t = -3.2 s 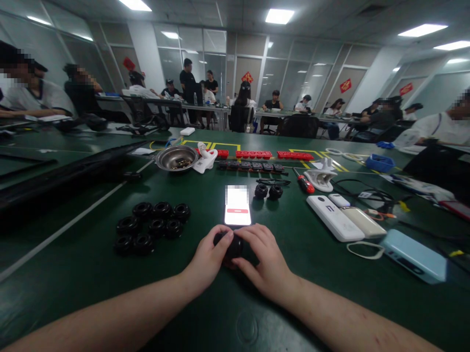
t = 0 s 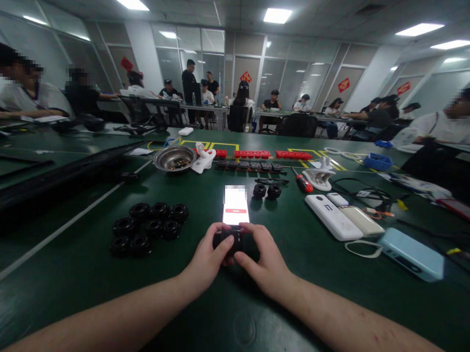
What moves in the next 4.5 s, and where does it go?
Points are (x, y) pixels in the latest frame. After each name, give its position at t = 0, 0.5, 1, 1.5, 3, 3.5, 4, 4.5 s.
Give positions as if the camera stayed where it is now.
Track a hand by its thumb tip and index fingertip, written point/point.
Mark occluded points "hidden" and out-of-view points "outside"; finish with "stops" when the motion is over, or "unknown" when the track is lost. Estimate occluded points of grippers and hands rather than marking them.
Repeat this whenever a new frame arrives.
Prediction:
black wheel assembly: (236, 242) (236, 241) (236, 242) (235, 245) (235, 245) (239, 243) (261, 300) (290, 196)
left hand: (257, 233)/(254, 229) (256, 232)/(254, 227) (256, 232)/(254, 227) (253, 232)/(250, 222) (256, 231)/(258, 232) (256, 238)/(262, 226) (279, 311)/(285, 262) (277, 295)/(285, 260)
right hand: (262, 248)/(262, 226) (264, 247)/(264, 227) (264, 248)/(264, 228) (259, 255)/(261, 231) (257, 255)/(258, 234) (260, 252)/(261, 222) (298, 308)/(274, 282) (311, 194)/(310, 187)

